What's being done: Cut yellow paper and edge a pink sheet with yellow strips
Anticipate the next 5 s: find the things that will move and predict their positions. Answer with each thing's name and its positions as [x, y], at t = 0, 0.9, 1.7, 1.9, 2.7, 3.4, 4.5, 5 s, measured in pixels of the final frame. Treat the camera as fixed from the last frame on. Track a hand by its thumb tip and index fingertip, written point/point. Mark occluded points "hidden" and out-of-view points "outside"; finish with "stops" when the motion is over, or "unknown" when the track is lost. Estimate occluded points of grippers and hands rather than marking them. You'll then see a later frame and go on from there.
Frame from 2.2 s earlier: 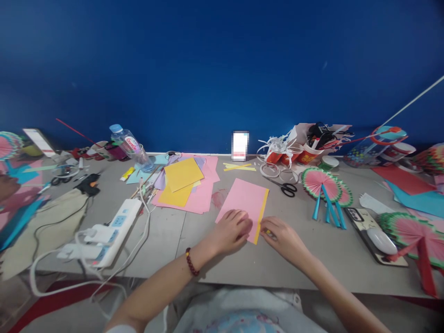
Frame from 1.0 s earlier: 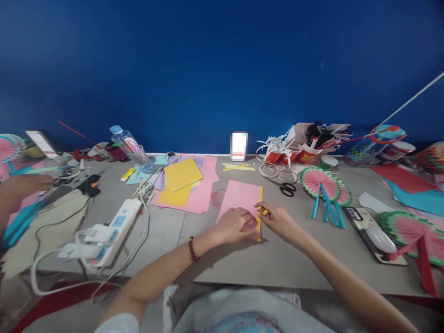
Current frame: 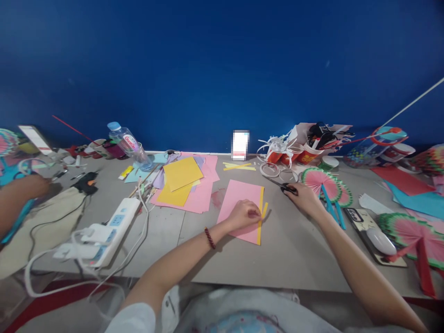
black-handled scissors: [286, 188] [293, 235] [286, 231] [286, 232] [287, 232] [289, 224] [284, 204] [285, 213]
short deep-yellow paper strip: [264, 212] [263, 211] [264, 213] [263, 213] [263, 211] [259, 204] [253, 198] [252, 191]
left hand: [261, 217]/[260, 220] [261, 217]/[260, 218] [261, 217]/[260, 219] [261, 216]/[260, 220] [260, 216]/[260, 218] [258, 210]/[258, 211] [255, 202]/[253, 207] [255, 201]/[255, 205]
right hand: [286, 191]/[285, 188] [299, 245]/[300, 236] [293, 238]/[293, 235] [293, 239]/[293, 236] [295, 239]/[294, 237] [297, 230]/[298, 230] [281, 202]/[283, 203] [251, 190]/[252, 193]

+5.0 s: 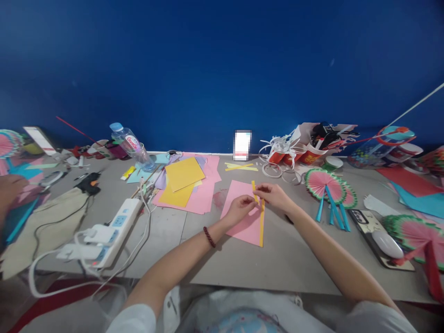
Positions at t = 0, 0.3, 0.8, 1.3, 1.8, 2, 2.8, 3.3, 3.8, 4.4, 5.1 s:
pink paper sheet with yellow edge: [244, 212] [244, 212] [244, 204] [244, 203] [243, 203] [243, 204] [244, 205] [244, 207] [242, 209] [252, 221] [252, 211]
short deep-yellow paper strip: [255, 192] [252, 165] hidden hidden hidden hidden [218, 159] stops
pale yellow paper strip: [241, 166] [241, 166] [241, 166] [241, 166] [232, 165] [232, 165] [226, 157] [249, 155] [278, 179] [279, 206] [294, 202]
left hand: [257, 202]/[257, 206] [258, 204]/[259, 207] [259, 210]/[261, 208] [258, 213]/[261, 211] [257, 215]/[261, 213] [258, 215]/[262, 212] [258, 216]/[262, 213] [258, 219]/[263, 216] [261, 220]/[260, 206] [266, 231]/[257, 205] [252, 219]/[263, 213]
right hand: [254, 191]/[254, 194] [252, 165]/[250, 167] [244, 165]/[243, 167] [246, 165]/[241, 165] [238, 163]/[234, 164] [231, 163]/[230, 165] [228, 151]/[225, 151] [258, 144]/[261, 145] [280, 175]/[281, 172] [276, 199]/[272, 193] [286, 194]/[287, 188]

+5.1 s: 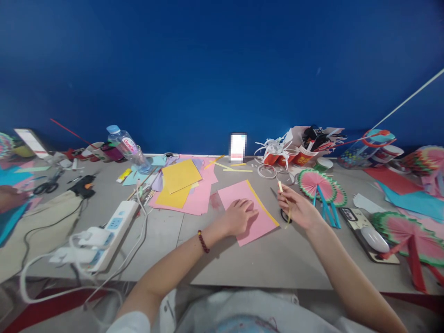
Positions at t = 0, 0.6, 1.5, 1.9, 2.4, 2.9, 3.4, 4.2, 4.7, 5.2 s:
pink paper sheet with yellow edge: [248, 211] [243, 207] [247, 207] [258, 202] [257, 201] [257, 201] [256, 201] [254, 200] stops
pale yellow paper strip: [283, 197] [264, 200] [269, 204] [251, 222] [244, 222] [243, 224] [243, 225] [244, 224] [246, 224] [254, 219]
left hand: [248, 219]/[259, 213] [256, 209]/[258, 214] [247, 221]/[245, 209] [235, 209]/[246, 207] [238, 205]/[245, 204] [238, 205]/[246, 204] [238, 205]/[245, 204] [232, 231]/[238, 228] [234, 233]/[242, 228] [232, 234]/[241, 230]
right hand: [279, 194]/[281, 187] [256, 189]/[262, 187] [259, 195]/[259, 197] [250, 220]/[253, 221] [245, 220]/[250, 221] [244, 220]/[253, 220] [245, 221]/[252, 220] [243, 222]/[247, 222] [244, 221]/[247, 222] [261, 214]/[259, 213]

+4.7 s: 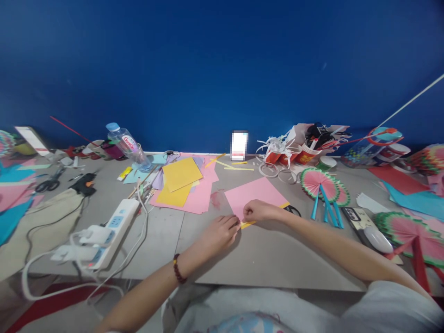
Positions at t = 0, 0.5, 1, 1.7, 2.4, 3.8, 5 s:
pale yellow paper strip: [247, 223] [255, 219] [255, 219] [255, 219] [257, 218] stops
left hand: [235, 232]/[243, 227] [233, 233]/[242, 230] [233, 233]/[243, 229] [233, 233]/[243, 229] [247, 235]/[251, 223] stops
right hand: [245, 221]/[248, 221] [262, 213]/[260, 212] [266, 212]/[266, 211] [267, 212]/[266, 211] [268, 212]/[266, 211] [276, 207]/[279, 205] [279, 222]/[271, 213]

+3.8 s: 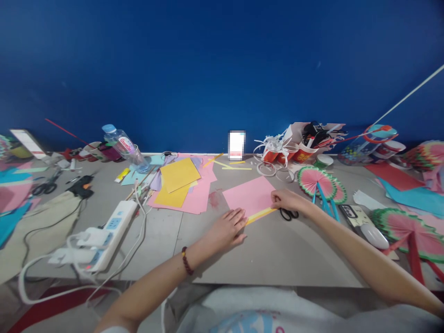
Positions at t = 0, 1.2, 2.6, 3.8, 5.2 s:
pink paper sheet with yellow edge: [252, 200] [252, 200] [250, 202] [243, 203] [233, 212]
pale yellow paper strip: [258, 216] [258, 216] [257, 217] [253, 219] [247, 235]
pale yellow paper strip: [237, 168] [237, 168] [236, 168] [265, 183] [258, 188]
left hand: [246, 238]/[248, 220] [244, 236]/[249, 220] [239, 234]/[244, 229] [238, 242]/[239, 236] [249, 219]/[252, 214]
right hand: [274, 206]/[277, 204] [277, 221]/[269, 212] [247, 169]/[246, 170] [270, 189]/[266, 184] [255, 197]/[259, 200]

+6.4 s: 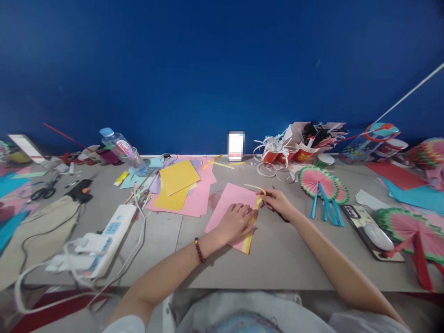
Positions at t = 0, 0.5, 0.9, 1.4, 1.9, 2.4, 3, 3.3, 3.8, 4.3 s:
pink paper sheet with yellow edge: [233, 216] [240, 201] [243, 199] stops
pale yellow paper strip: [248, 239] [232, 223] [221, 211] stops
pale yellow paper strip: [257, 190] [259, 191] [260, 216] stops
left hand: [256, 227]/[257, 211] [245, 223]/[255, 218] [250, 219]/[254, 218] stops
right hand: [260, 197]/[257, 195] [267, 196]/[266, 203] [267, 214]/[271, 220] [270, 213]/[274, 221] stops

